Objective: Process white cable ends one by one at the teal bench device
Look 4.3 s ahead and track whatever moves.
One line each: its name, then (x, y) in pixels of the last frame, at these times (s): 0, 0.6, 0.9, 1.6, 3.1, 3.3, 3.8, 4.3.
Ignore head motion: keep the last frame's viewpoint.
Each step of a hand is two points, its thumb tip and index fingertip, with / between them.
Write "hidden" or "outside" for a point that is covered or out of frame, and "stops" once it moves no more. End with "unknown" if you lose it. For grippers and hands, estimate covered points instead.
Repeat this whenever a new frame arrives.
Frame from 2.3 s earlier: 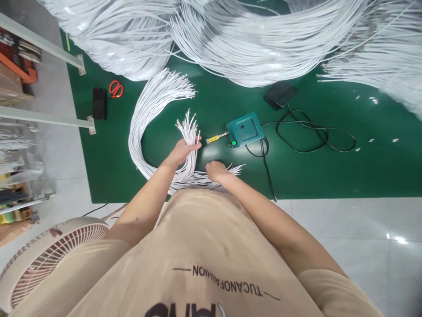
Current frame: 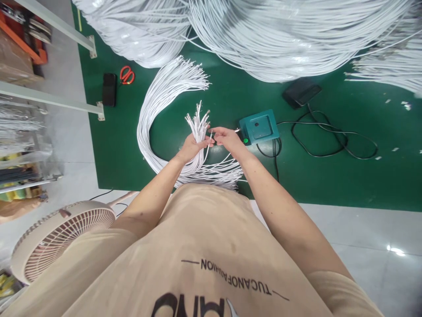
left hand: (213, 141)/(210, 128) (214, 141)/(211, 129) (215, 143)/(214, 132) (217, 141)/(216, 133) (216, 141)/(215, 132) (217, 142)/(216, 134) (217, 145)/(217, 138) (215, 143)/(214, 134)
right hand: (215, 138)/(209, 133) (216, 129)/(213, 131) (216, 136)/(214, 138) (229, 134)/(226, 133) (227, 134)/(224, 133) (227, 134)/(224, 134) (226, 133)/(223, 132) (237, 126)/(237, 114)

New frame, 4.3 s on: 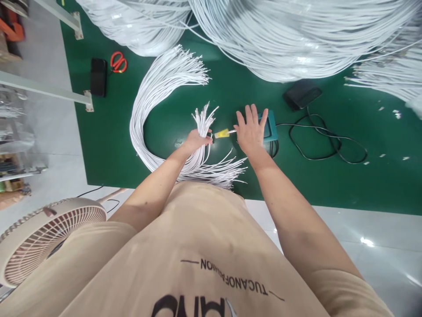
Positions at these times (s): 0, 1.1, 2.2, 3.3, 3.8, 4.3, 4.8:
left hand: (213, 142)/(212, 132) (212, 144)/(207, 139) (213, 141)/(206, 139) (212, 141)/(205, 138) (213, 142)/(211, 129) (211, 143)/(212, 134) (214, 141)/(213, 132)
right hand: (236, 126)/(237, 113) (210, 131)/(213, 133) (212, 125)/(210, 129) (212, 128)/(212, 132) (212, 132)/(212, 133) (215, 138)/(213, 138) (229, 132)/(224, 132)

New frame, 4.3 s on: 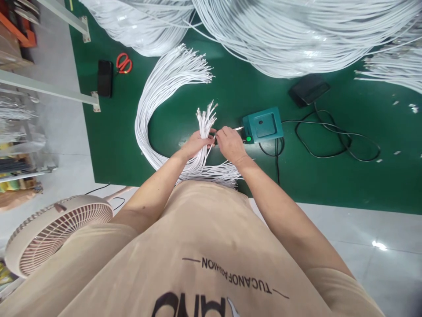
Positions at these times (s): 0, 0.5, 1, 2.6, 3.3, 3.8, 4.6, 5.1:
curved bundle of white cables: (142, 119) (141, 121) (142, 120) (141, 143) (127, 142) (114, 151) (125, 146) (138, 135)
left hand: (215, 141)/(215, 132) (218, 139)/(216, 130) (219, 140)/(219, 132) (212, 157)/(205, 149) (206, 162)/(200, 156) (196, 172)/(188, 163) (204, 164)/(203, 144) (213, 150)/(213, 136)
right hand: (219, 136)/(217, 136) (233, 130)/(228, 130) (235, 124)/(234, 118) (211, 152)/(210, 151) (203, 151)/(205, 151) (197, 152)/(196, 149) (206, 148)/(205, 150) (223, 135)/(221, 131)

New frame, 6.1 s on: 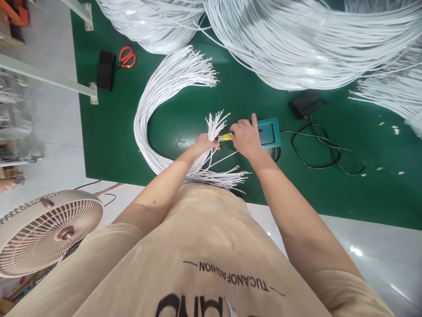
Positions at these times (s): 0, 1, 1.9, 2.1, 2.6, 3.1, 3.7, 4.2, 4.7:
left hand: (221, 146)/(220, 137) (214, 147)/(214, 139) (215, 147)/(210, 141) (216, 150)/(211, 145) (215, 149)/(209, 144) (215, 150)/(209, 144) (217, 148)/(217, 138) stops
right hand: (234, 133)/(232, 131) (212, 152)/(210, 146) (215, 145)/(213, 147) (213, 140)/(213, 142) (216, 140)/(218, 144) (216, 136)/(215, 140) (218, 140)/(215, 144) (229, 136)/(224, 137) (230, 135)/(226, 138)

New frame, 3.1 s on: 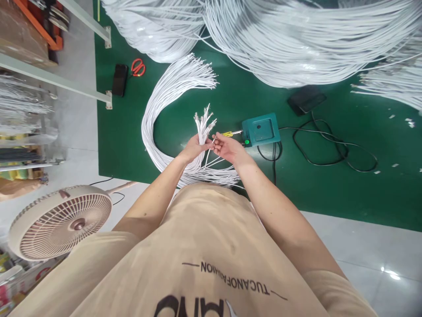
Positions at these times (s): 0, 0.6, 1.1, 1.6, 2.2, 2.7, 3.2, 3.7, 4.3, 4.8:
left hand: (214, 146)/(209, 140) (216, 144)/(217, 135) (219, 141)/(217, 133) (220, 141)/(218, 134) (219, 142)/(217, 137) (215, 140)/(213, 136) (213, 142)/(212, 137) (213, 142)/(210, 139) (211, 143)/(202, 139) (212, 144)/(205, 141)
right hand: (215, 133)/(214, 137) (218, 137)/(216, 141) (228, 133)/(224, 134) (230, 133)/(226, 135) (240, 128)/(241, 116) (208, 159)/(204, 162) (217, 137)/(213, 139) (216, 139)/(213, 143) (210, 136)/(210, 138) (211, 135)/(211, 137)

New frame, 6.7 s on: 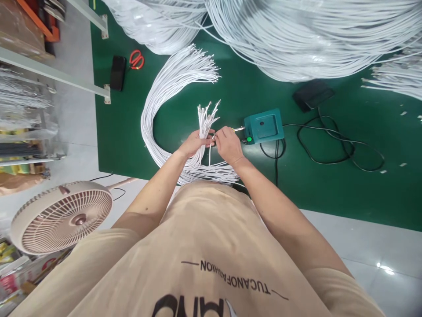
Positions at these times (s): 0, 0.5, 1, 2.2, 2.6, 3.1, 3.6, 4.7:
left hand: (214, 141)/(214, 133) (219, 137)/(217, 130) (221, 139)/(219, 133) (214, 140)/(214, 135) (213, 143)/(211, 134) (210, 135)/(201, 133) (213, 143)/(204, 138) (211, 141)/(204, 139)
right hand: (216, 136)/(214, 139) (230, 130)/(228, 132) (231, 130)/(229, 130) (209, 161)/(207, 167) (213, 139)/(211, 142) (206, 148)/(207, 151) (209, 132)/(209, 135) (210, 135)/(213, 134)

